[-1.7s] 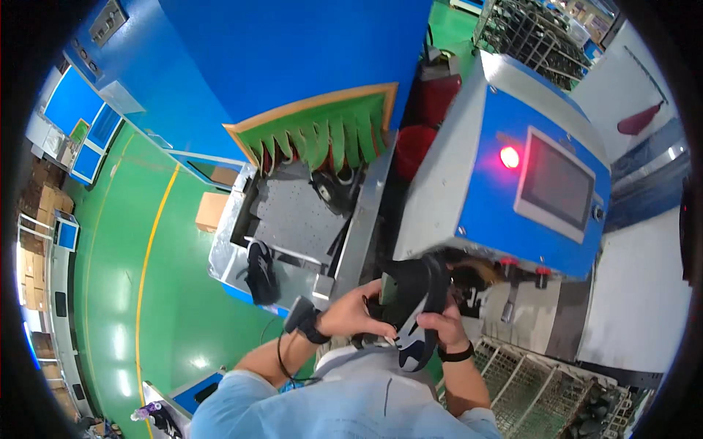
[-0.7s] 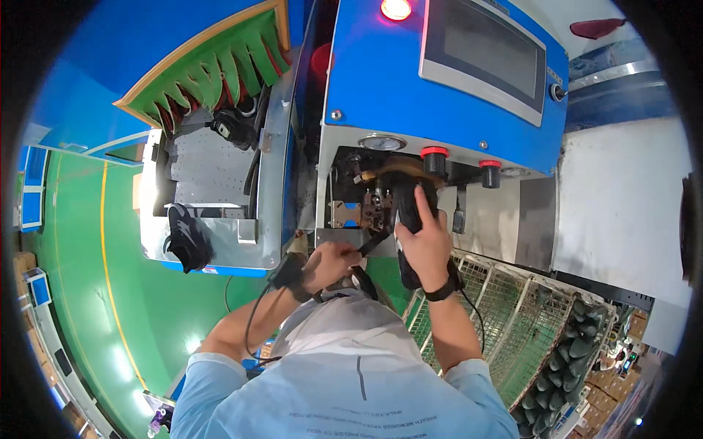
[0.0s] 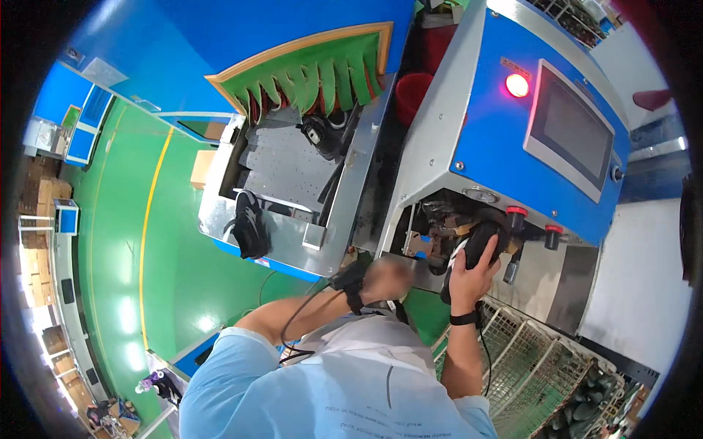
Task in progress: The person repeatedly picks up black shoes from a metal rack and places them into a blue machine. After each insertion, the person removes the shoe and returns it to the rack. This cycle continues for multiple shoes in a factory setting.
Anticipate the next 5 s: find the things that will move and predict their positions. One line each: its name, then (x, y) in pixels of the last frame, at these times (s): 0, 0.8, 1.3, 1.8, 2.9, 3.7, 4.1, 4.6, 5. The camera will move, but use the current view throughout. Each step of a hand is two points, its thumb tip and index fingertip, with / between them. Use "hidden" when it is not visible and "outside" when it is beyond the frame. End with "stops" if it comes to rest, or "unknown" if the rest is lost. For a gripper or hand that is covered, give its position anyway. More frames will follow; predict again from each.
black sneaker with white logo: (249, 225) (249, 225) (249, 225) (249, 225) (249, 225) (249, 225) (249, 225) (249, 225) (242, 239)
black sneaker with white logo: (475, 258) (464, 290) (459, 277) (454, 278) (434, 339) (379, 308) (385, 316) (303, 257) (257, 240)
green shoe last: hidden hidden hidden hidden (470, 268) (487, 298) hidden hidden hidden
left hand: (410, 277)/(406, 281) (501, 276)/(503, 268) (495, 273)/(494, 260) (495, 267)/(489, 265) (453, 321)/(456, 299) (365, 301)/(366, 287) (371, 318)/(363, 305) (295, 281)/(288, 278) (263, 258)/(257, 261)
right hand: (464, 251)/(496, 235) (438, 287)/(467, 289) (428, 288)/(469, 282) (431, 287)/(464, 280) (409, 354)/(450, 343) (458, 317)/(483, 297) (537, 366)/(531, 372) (517, 339)/(518, 334) (459, 295)/(464, 285)

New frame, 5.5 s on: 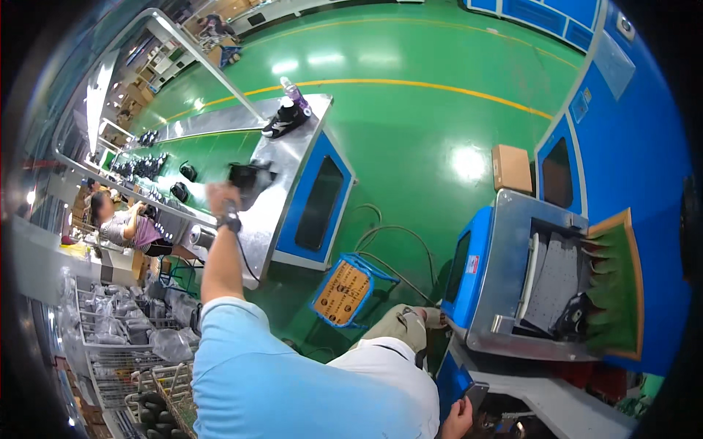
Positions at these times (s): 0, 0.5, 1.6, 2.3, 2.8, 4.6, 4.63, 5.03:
black sneaker with white logo: (572, 316) (572, 316) (535, 365) outside outside outside outside (419, 427)
left hand: (241, 188)/(233, 189) (481, 304)/(494, 292) (547, 366)/(559, 350) outside/(455, 433) (466, 428)/(461, 416) outside outside (453, 433)/(435, 429)
right hand: (457, 404)/(463, 398) (429, 433)/(436, 432) (485, 415)/(507, 425) outside outside (467, 431)/outside (461, 430)/outside outside

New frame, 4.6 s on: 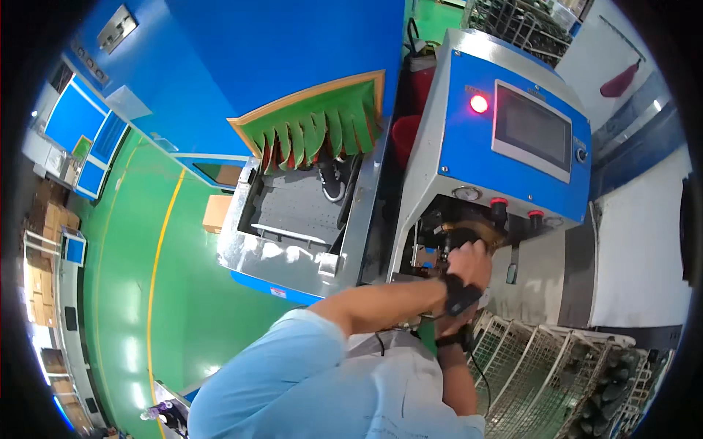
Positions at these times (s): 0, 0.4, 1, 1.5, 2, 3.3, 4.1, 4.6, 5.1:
black sneaker with white logo: (461, 241) (425, 350) (409, 317) (419, 313) (264, 259) (251, 268) stops
green shoe last: hidden (449, 279) (546, 360) hidden hidden hidden hidden hidden hidden
black sneaker with white logo: hidden hidden hidden hidden hidden (294, 202) (465, 327) (487, 306) (469, 279)
green shoe last: hidden hidden hidden hidden hidden hidden (437, 299) (459, 294) hidden
left hand: (475, 263)/(470, 261) (430, 316)/(429, 332) (411, 319)/(407, 310) (423, 326)/(417, 308) (275, 284)/(265, 282) (305, 215)/(291, 220) (438, 328)/(431, 328) (433, 348)/(422, 352) (423, 296)/(418, 300)
right hand: (437, 295)/(461, 281) (436, 342)/(458, 317) (526, 366)/(544, 369) (546, 377)/(545, 383) (512, 251)/(523, 228) (433, 189)/(460, 151) (477, 305)/(454, 311) (498, 298)/(488, 270) (460, 270)/(477, 240)

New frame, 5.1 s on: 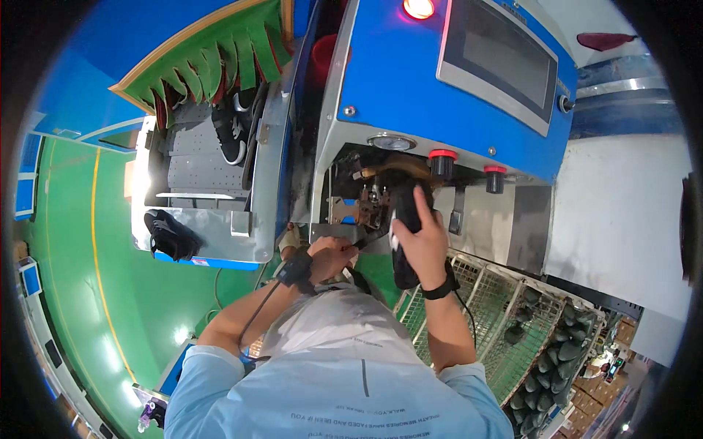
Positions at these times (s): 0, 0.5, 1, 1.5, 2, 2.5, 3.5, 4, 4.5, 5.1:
black sneaker with white logo: (172, 235) (172, 235) (172, 235) (172, 235) (172, 235) (172, 235) (172, 235) (179, 268) outside hidden
black sneaker with white logo: (410, 233) (402, 209) (406, 226) (379, 242) (345, 298) (324, 267) (226, 242) (183, 261) outside hidden
green shoe last: hidden hidden hidden hidden (369, 222) (426, 258) hidden hidden hidden hidden
left hand: (356, 251)/(351, 253) (346, 252)/(340, 251) (366, 259)/(361, 248) (423, 210)/(415, 198) (348, 263)/(349, 270) (316, 262)/(303, 257) (224, 275)/(217, 271) (195, 284)/(192, 287) outside (236, 140)/(215, 138)
right hand: (399, 224)/(420, 189) (395, 203)/(419, 176) (391, 230)/(440, 220) (384, 246)/(410, 232) (358, 319)/(383, 280) (419, 285)/(443, 263) (450, 283)/(459, 275) (366, 250)/(363, 230) (346, 263)/(339, 247) (380, 287)/(390, 271)

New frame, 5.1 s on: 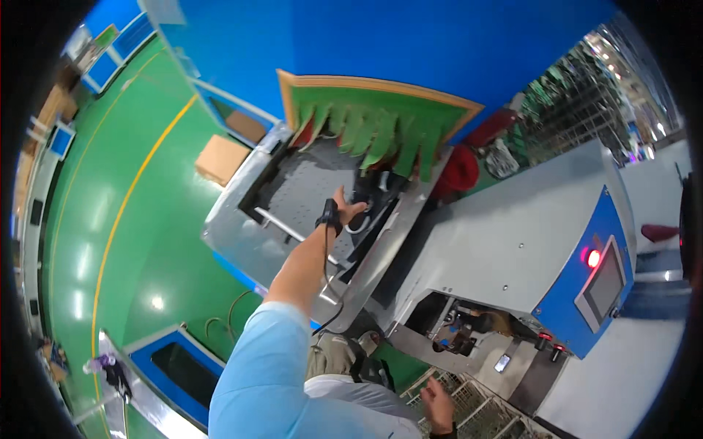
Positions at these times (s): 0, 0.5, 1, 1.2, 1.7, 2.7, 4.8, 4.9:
black sneaker with white logo: (361, 206) (364, 264) (467, 372) (461, 405) (473, 401) (470, 351) (437, 433) (438, 433)
green shoe last: hidden hidden hidden (445, 375) (464, 366) hidden outside outside
left hand: (363, 209)/(342, 191) (349, 266)/(351, 257) (440, 363)/(424, 357) (437, 392)/(424, 392) (435, 369)/(428, 379) (412, 360)/(399, 359) outside/(448, 427) outside/(449, 428)
right hand: (420, 392)/(430, 382) (400, 377)/(423, 349) (447, 388)/(496, 352) (462, 402)/(476, 368) (478, 406)/(494, 374) (468, 340)/(503, 325) outside outside

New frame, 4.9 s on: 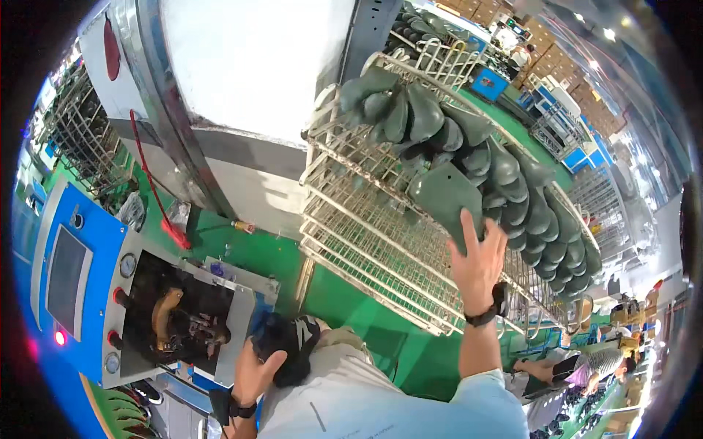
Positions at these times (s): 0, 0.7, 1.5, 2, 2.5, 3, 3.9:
black sneaker with white logo: (286, 347) outside hidden hidden outside stops
black sneaker with white logo: hidden hidden hidden hidden (158, 431) (189, 387) (202, 327)
left hand: (280, 352)/(273, 339) outside (144, 421)/(139, 420) (148, 418)/(141, 424) (164, 437)/(161, 437) (207, 417)/(185, 400) (224, 369)/(230, 369)
right hand: (446, 247)/(459, 214) (186, 299)/(173, 284) (112, 367)/(89, 345) (109, 366)/(87, 344) (112, 374)/(87, 355) (181, 384)/(179, 382) (204, 333)/(170, 314)

